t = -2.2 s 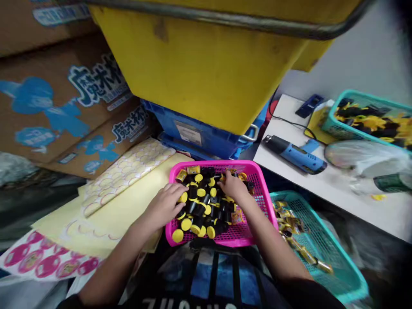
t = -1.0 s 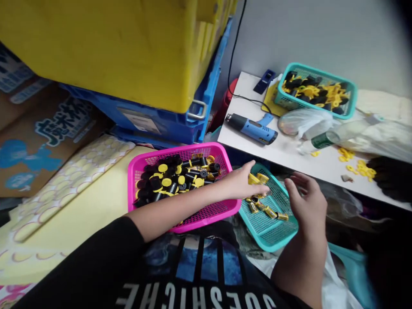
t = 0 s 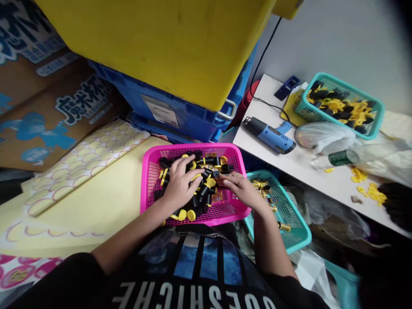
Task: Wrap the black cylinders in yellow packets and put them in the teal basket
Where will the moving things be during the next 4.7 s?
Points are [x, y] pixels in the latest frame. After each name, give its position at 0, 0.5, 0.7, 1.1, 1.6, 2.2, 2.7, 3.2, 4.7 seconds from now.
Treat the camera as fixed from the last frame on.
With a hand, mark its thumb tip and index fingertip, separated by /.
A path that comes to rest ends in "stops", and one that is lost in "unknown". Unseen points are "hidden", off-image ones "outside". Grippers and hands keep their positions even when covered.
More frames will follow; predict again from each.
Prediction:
yellow printed packet: hidden [198, 171] [199, 170] [203, 171] [193, 179] [213, 169] [203, 171] [211, 180] [248, 189]
black cylinder with yellow cap: hidden hidden hidden hidden hidden [221, 187] [233, 184] [228, 182] [249, 189]
left hand: [200, 176]/[204, 171] [195, 172]/[196, 165] [198, 176]/[195, 165] [201, 176]/[200, 166] [195, 178]/[191, 171] [207, 167]/[204, 166] [200, 168]/[196, 161] [205, 178]/[203, 170] [228, 192]/[225, 167]
right hand: [224, 181]/[217, 176] [203, 172]/[204, 167] [199, 174]/[200, 164] [205, 175]/[204, 162] [207, 195]/[205, 183] [210, 198]/[216, 178] [232, 190]/[236, 175] [236, 182]/[231, 175] [257, 197]/[255, 188]

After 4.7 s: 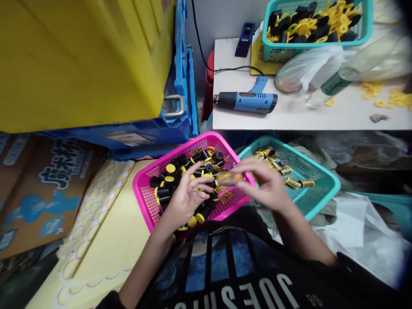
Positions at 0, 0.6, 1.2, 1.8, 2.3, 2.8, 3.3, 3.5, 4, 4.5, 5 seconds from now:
yellow printed packet: hidden hidden [195, 181] [173, 182] [177, 189] [175, 190] [178, 195] [151, 190] [154, 190] [148, 189] [141, 188]
black cylinder with yellow cap: hidden hidden hidden [191, 193] [188, 184] [182, 188] [183, 193] [156, 188] [154, 190] [148, 189] [141, 187]
yellow printed packet: hidden hidden hidden hidden hidden hidden hidden hidden hidden [216, 185] [201, 183]
left hand: [208, 191]/[202, 165] [201, 190]/[205, 184] [192, 175]/[186, 170] [170, 179]/[170, 176] [175, 186]/[178, 182] [188, 192]/[186, 181] [191, 197]/[188, 186] [166, 188]/[162, 181] [152, 186]/[150, 178] [168, 189]/[170, 182] [197, 188]/[190, 178]

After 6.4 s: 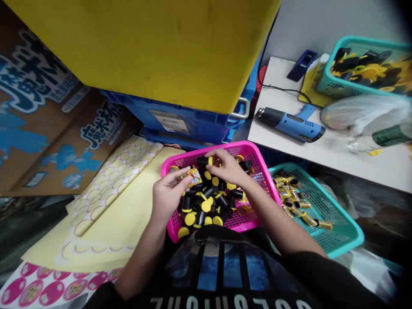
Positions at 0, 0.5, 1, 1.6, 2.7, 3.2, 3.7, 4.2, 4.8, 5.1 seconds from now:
yellow printed packet: [193, 177] [210, 175] [220, 177] [218, 177] [217, 185] [225, 181] [219, 184] [226, 192] [226, 197] [188, 171]
black cylinder with yellow cap: [205, 161] [231, 180] [240, 181] [239, 174] [234, 186] [235, 181] [228, 183] [231, 192] [230, 196] [192, 170]
left hand: [194, 177]/[188, 167] [214, 183]/[202, 162] [216, 181]/[213, 172] [211, 176]/[211, 172] [213, 180]/[215, 176] [218, 183]/[219, 176] [229, 191]/[223, 175] [235, 200]/[231, 185] [241, 205]/[235, 190] [204, 175]/[198, 165]
right hand: [207, 169]/[204, 159] [214, 178]/[217, 181] [227, 179]/[225, 179] [244, 179]/[238, 165] [240, 190]/[233, 176] [239, 180]/[232, 172] [245, 177]/[233, 170] [247, 191]/[228, 182] [247, 195]/[214, 180] [242, 183]/[238, 186]

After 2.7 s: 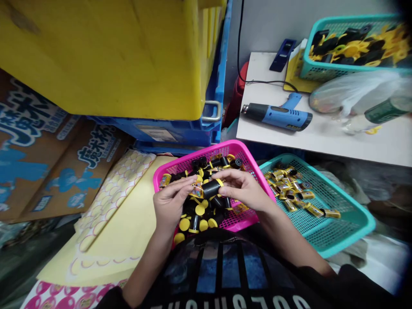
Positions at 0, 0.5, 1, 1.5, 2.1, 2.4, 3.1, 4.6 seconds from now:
yellow printed packet: [196, 189] [204, 184] [197, 188] [203, 195] [205, 199] [173, 179] stops
black cylinder with yellow cap: [212, 188] [213, 183] [205, 186] [209, 194] [209, 199] [176, 177] [174, 180] [174, 180]
yellow printed packet: hidden hidden hidden hidden hidden [241, 209] [240, 215] [206, 188]
left hand: [193, 184]/[193, 181] [197, 187]/[197, 181] [209, 193]/[203, 178] [214, 201]/[210, 187] [221, 205]/[215, 191] [188, 180]/[183, 172] [214, 192]/[215, 187] [201, 189]/[203, 182]
right hand: [218, 191]/[213, 178] [217, 182]/[213, 174] [220, 178]/[211, 172] [221, 192]/[207, 185] [222, 195]/[196, 184] [228, 183]/[227, 186] [243, 213]/[238, 218] [223, 189]/[222, 179]

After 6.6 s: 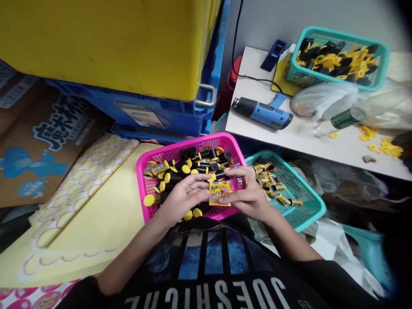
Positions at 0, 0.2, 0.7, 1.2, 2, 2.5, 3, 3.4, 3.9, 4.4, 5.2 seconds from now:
yellow printed packet: [220, 192] [209, 185] [183, 162] [180, 172] [183, 174] [183, 177] [156, 185] [186, 185] [167, 188] hidden hidden
black cylinder with yellow cap: hidden hidden [206, 162] [205, 159] [191, 172] [188, 176] [160, 182] [191, 185] [170, 186] hidden hidden
yellow printed packet: hidden hidden hidden hidden hidden hidden hidden hidden hidden [221, 198] [212, 180]
left hand: [208, 188]/[208, 178] [207, 181]/[202, 169] [182, 160]/[180, 156] [177, 168]/[176, 164] [193, 178]/[190, 165] [195, 180]/[192, 171] [159, 182]/[159, 177] [187, 185]/[188, 178] [165, 184]/[168, 179] [159, 188]/[159, 177] [210, 177]/[204, 167]
right hand: [225, 197]/[220, 203] [222, 181]/[214, 177] [202, 163]/[197, 168] [206, 166]/[206, 155] [196, 178]/[194, 166] [195, 173]/[186, 169] [215, 188]/[218, 193] [189, 180]/[182, 170] [227, 162]/[220, 165] [220, 208]/[223, 203] [215, 180]/[215, 183]

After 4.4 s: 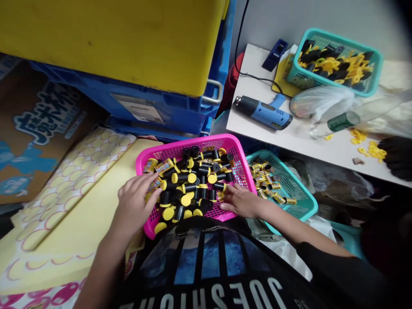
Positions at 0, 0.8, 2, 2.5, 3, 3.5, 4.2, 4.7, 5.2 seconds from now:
yellow printed packet: [222, 197] [217, 180] [186, 169] [191, 172] [192, 181] [167, 192] hidden hidden [178, 190]
black cylinder with yellow cap: hidden hidden [209, 164] [203, 168] [196, 180] [170, 191] hidden hidden [180, 189]
yellow printed packet: hidden hidden [229, 190] [229, 190] [229, 190] [229, 190] [235, 212] [221, 187] [184, 162]
left hand: [160, 188]/[160, 175] [214, 177]/[208, 167] [182, 171]/[183, 167] [190, 174]/[191, 164] [203, 184]/[200, 174] [178, 193]/[177, 183] [185, 193]/[190, 191] [219, 185]/[212, 171] [185, 162]/[178, 153]
right hand: [221, 207]/[223, 202] [220, 180]/[219, 183] [214, 171]/[214, 158] [206, 177]/[205, 164] [206, 171]/[188, 171] [222, 175]/[218, 183] [235, 217]/[234, 218] [222, 181]/[222, 186] [204, 177]/[199, 167]

